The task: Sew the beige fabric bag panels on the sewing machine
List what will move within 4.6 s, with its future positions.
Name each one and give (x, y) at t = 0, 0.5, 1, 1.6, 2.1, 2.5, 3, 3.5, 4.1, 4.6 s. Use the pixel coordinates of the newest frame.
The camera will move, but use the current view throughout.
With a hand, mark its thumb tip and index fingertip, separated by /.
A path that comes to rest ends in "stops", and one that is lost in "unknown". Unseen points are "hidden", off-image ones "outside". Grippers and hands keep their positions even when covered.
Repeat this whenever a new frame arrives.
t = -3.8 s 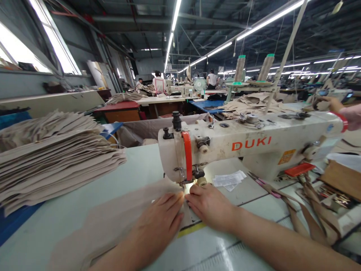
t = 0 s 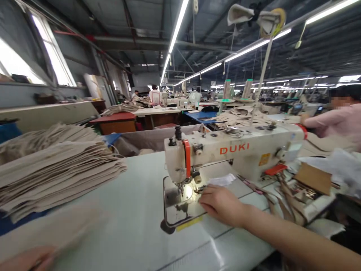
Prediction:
beige zippered fabric panel: hidden hidden (122, 225) (98, 254) (100, 253) (99, 252) (107, 245) (109, 243) (106, 242) (110, 241)
small white label: hidden (218, 180) (219, 179) (173, 215) (157, 215) (152, 214) (147, 213) (144, 217) (146, 216) (160, 212)
right hand: (201, 203)/(203, 209) (227, 180)/(228, 185) (227, 177)/(229, 183) (178, 215)/(178, 220) (177, 240)/(173, 238) (175, 248)/(171, 240) (176, 247)/(170, 243) (176, 246)/(170, 242) (182, 229)/(180, 231) (181, 216)/(181, 218)

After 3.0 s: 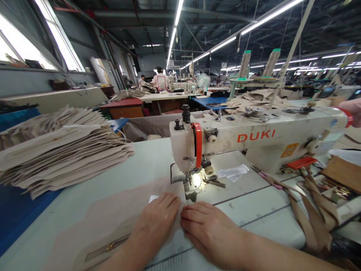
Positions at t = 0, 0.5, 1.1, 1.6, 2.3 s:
beige zippered fabric panel: (116, 227) (118, 226) (114, 224) (119, 223) (132, 207)
small white label: (155, 199) (152, 202) (154, 202) (167, 198) (164, 188)
left hand: (170, 207)/(180, 208) (169, 208)/(180, 207) (164, 212)/(181, 202) (175, 212)/(184, 201) (185, 196)/(191, 187)
right hand: (184, 236)/(178, 230) (185, 235)/(178, 230) (191, 218)/(188, 220) (189, 204)/(189, 205) (195, 192)/(195, 193)

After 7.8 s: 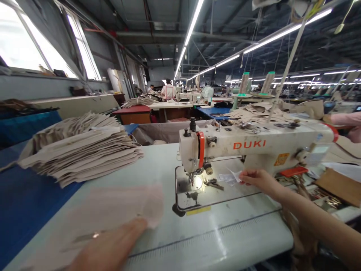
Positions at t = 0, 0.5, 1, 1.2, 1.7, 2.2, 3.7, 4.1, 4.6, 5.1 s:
beige zippered fabric panel: hidden (131, 219) (129, 215) (130, 215) (129, 217) (130, 215) (137, 206) (142, 198) (144, 197) (144, 195)
small white label: (235, 176) (184, 200) (184, 195) (185, 193) (185, 202) (172, 199) (166, 192) (168, 189) (168, 188) (168, 183)
right hand: (235, 176)/(239, 183) (203, 197)/(203, 203) (189, 196)/(190, 201) (190, 194)/(189, 199) (190, 226)/(186, 225) (190, 232)/(186, 229) (194, 196)/(195, 197) (196, 191)/(197, 194) stops

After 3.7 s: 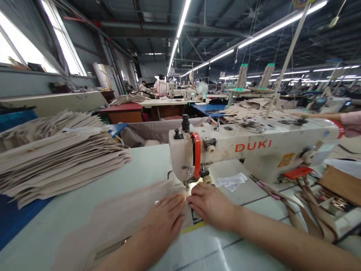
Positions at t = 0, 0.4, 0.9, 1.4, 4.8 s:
beige zippered fabric panel: (118, 227) (123, 219) (124, 219) (125, 213) (68, 144)
small white label: (158, 202) (159, 198) (160, 197) (160, 191) (81, 131)
left hand: (180, 216)/(187, 201) (182, 209)/(188, 197) (183, 207)/(190, 197) (182, 198)/(188, 189) outside
right hand: (190, 206)/(191, 207) (192, 200)/(193, 204) (192, 202)/(194, 204) (193, 201)/(194, 204) (192, 217)/(186, 219)

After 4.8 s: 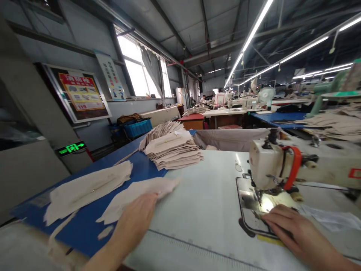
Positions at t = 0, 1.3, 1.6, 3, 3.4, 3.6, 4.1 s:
beige zippered fabric panel: (135, 194) hidden hidden (202, 201) (203, 199) (205, 198) (206, 197)
small white label: hidden (318, 204) (317, 201) (254, 207) (250, 210) (226, 193) (226, 194)
right hand: (269, 222)/(261, 221) (347, 212)/(344, 218) (348, 213)/(344, 217) (257, 259)/(245, 227) (259, 265)/(247, 232) (258, 266)/(247, 232) (257, 268)/(246, 233)

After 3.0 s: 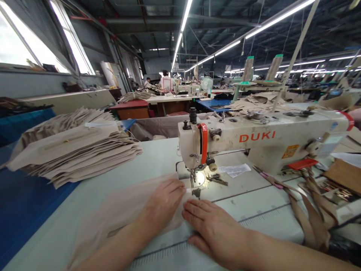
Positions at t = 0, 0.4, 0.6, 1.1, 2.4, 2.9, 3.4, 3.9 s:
beige zippered fabric panel: (124, 215) (128, 210) (130, 208) (133, 205) (133, 207) (141, 198) (141, 197) (138, 191)
small white label: (187, 192) (185, 196) (159, 190) (159, 192) (165, 191) (168, 184) (168, 185) hidden
left hand: (180, 194)/(187, 196) (182, 199)/(187, 202) (183, 198)/(187, 203) (180, 199)/(189, 199) (186, 205)/(191, 192) (190, 196)/(195, 185) (189, 195)/(196, 184) (186, 192)/(191, 181)
right hand: (187, 242)/(180, 215) (188, 247)/(181, 219) (188, 247)/(181, 219) (188, 248)/(181, 220) (195, 197)/(195, 198) (197, 189)/(198, 190) stops

